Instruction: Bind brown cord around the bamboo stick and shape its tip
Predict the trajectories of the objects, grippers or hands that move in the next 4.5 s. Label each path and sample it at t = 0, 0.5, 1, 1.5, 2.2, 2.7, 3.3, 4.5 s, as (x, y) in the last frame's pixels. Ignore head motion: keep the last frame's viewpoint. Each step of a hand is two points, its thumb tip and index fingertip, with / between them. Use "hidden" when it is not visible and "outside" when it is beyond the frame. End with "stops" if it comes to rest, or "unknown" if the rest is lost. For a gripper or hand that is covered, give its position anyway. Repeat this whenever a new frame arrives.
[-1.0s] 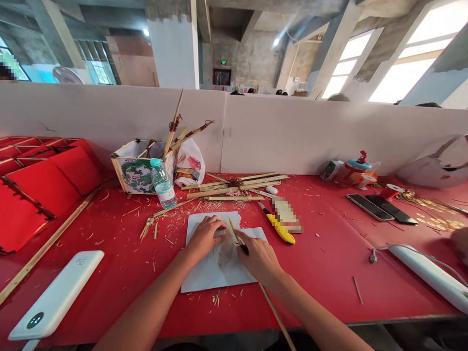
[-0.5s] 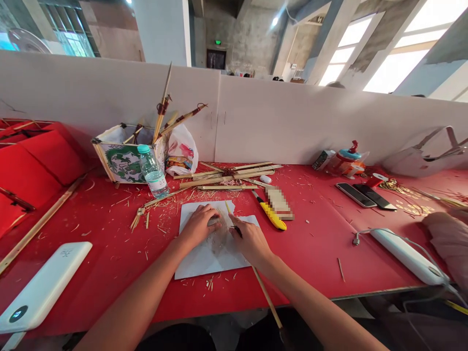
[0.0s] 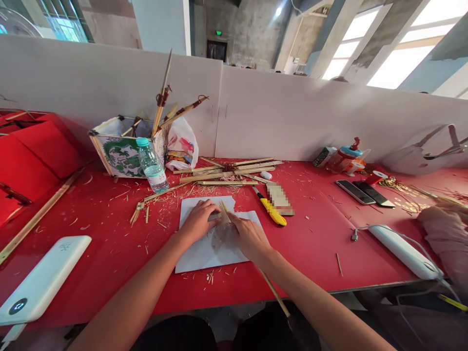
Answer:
pointed bamboo stick with brown cord bindings: (265, 278) (263, 278) (264, 299) (268, 297) (260, 297) (262, 292) (253, 283) (253, 268)
left hand: (221, 220)/(221, 214) (220, 220)/(221, 215) (219, 220)/(220, 216) (219, 220)/(220, 216) (219, 220)/(220, 217) (219, 221)/(220, 217) (225, 216)/(226, 213) (225, 210)/(223, 215)
right hand: (234, 225)/(228, 213) (234, 226)/(228, 216) (238, 238)/(232, 226) (244, 240)/(232, 225) (243, 243)/(230, 229) (244, 244)/(232, 230) (236, 224)/(232, 214) (228, 211)/(222, 212)

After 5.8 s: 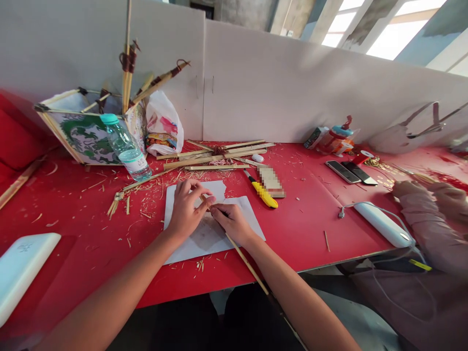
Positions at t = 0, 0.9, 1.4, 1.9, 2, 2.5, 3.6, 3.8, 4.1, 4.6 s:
pointed bamboo stick with brown cord bindings: (247, 263) (255, 263) (252, 262) (269, 288) (273, 292) (266, 275) (235, 264) (234, 263) (232, 265) (236, 257)
left hand: (213, 196)/(211, 194) (209, 205)/(209, 198) (208, 205)/(208, 200) (209, 206)/(208, 200) (209, 206)/(208, 200) (209, 206)/(208, 200) (221, 203)/(221, 203) (220, 201)/(220, 204) (218, 202)/(218, 208) (214, 200)/(214, 205)
right hand: (211, 207)/(212, 223) (223, 210)/(217, 199) (223, 214)/(218, 205) (231, 223)/(222, 210) (232, 224)/(222, 211) (227, 218)/(220, 209) (220, 197)/(218, 199) (219, 198)/(219, 197) (218, 200)/(224, 207) (218, 209)/(224, 204)

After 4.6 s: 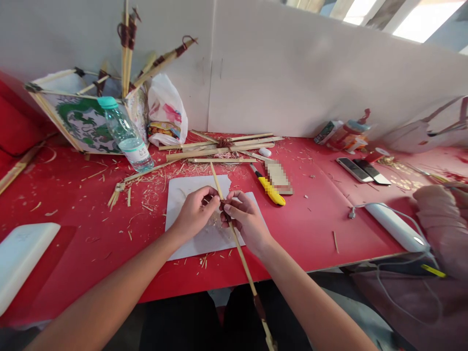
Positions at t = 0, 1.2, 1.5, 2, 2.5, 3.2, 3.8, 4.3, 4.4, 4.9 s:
pointed bamboo stick with brown cord bindings: (242, 256) (243, 253) (249, 246) (251, 228) (252, 225) (238, 235) (248, 254) (252, 255) (247, 250) (257, 259)
left hand: (220, 196)/(220, 201) (225, 200)/(229, 202) (226, 201)/(233, 196) (231, 184)/(234, 190) (225, 170)/(223, 181) (222, 173)/(217, 181) (202, 186)/(206, 184) stops
right hand: (225, 206)/(231, 201) (226, 203)/(231, 197) (231, 198)/(236, 195) (238, 183)/(240, 190) (230, 189)/(236, 192) (226, 187)/(225, 186) (223, 207)/(215, 192) (231, 213)/(215, 199) (229, 211)/(215, 197) (233, 215)/(217, 201)

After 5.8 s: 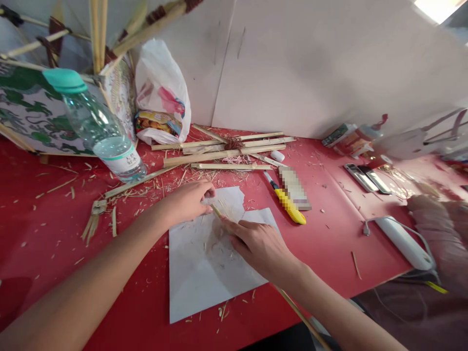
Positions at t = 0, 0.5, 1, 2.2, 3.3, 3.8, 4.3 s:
pointed bamboo stick with brown cord bindings: (284, 294) (289, 299) (290, 307) (282, 291) (282, 312) (284, 310) (284, 318)
left hand: (209, 208)/(212, 198) (210, 208)/(212, 198) (210, 208)/(212, 198) (211, 209)/(207, 194) (211, 209)/(208, 195) (211, 209)/(210, 196) (231, 200)/(229, 208)
right hand: (235, 236)/(221, 218) (237, 233)/(224, 216) (245, 241)/(226, 219) (240, 238)/(223, 215) (239, 241)/(223, 217) (244, 240)/(227, 226) (245, 229)/(233, 213)

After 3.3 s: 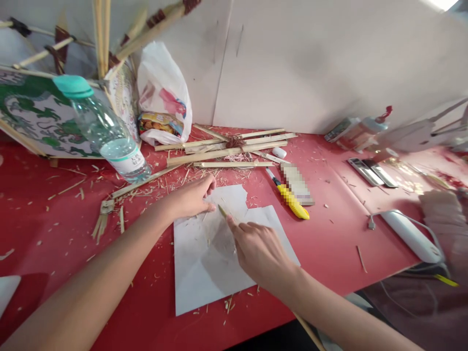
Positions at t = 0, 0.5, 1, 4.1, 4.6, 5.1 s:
pointed bamboo stick with brown cord bindings: (287, 304) (288, 302) (289, 308) outside (326, 272) (315, 271)
left hand: (214, 207)/(210, 193) (214, 206)/(212, 194) (233, 197)/(231, 204) unknown
right hand: (242, 237)/(226, 214) (248, 236)/(230, 222) (248, 225)/(236, 210) (292, 350)/outside (301, 251)/(288, 253) (293, 256)/(278, 251)

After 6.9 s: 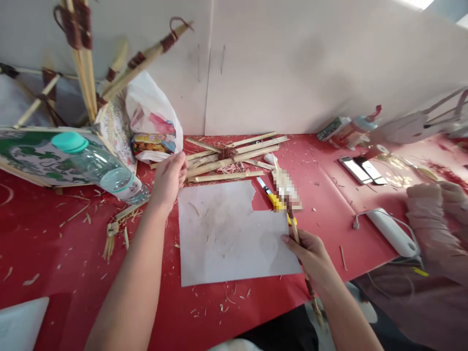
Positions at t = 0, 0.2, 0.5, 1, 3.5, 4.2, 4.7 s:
pointed bamboo stick with brown cord bindings: (299, 248) (304, 243) (310, 255) (322, 240) (288, 209) (296, 243) (300, 275)
pale gray sandpaper sheet with torn corner: (234, 234) (237, 209) (242, 215) (235, 194) (203, 175) (219, 228) (215, 231)
left hand: (187, 153)/(185, 170) (177, 159)/(172, 171) (193, 174)/(190, 178) (179, 165)/(175, 167) (117, 170)/(108, 169) (174, 192)/(169, 196) (187, 185)/(186, 185)
right hand: (280, 234)/(280, 239) (284, 219)/(285, 222) (290, 226)/(289, 229) (286, 220)/(294, 228) (266, 200)/(265, 200) (271, 229)/(275, 229) (274, 248)/(268, 243)

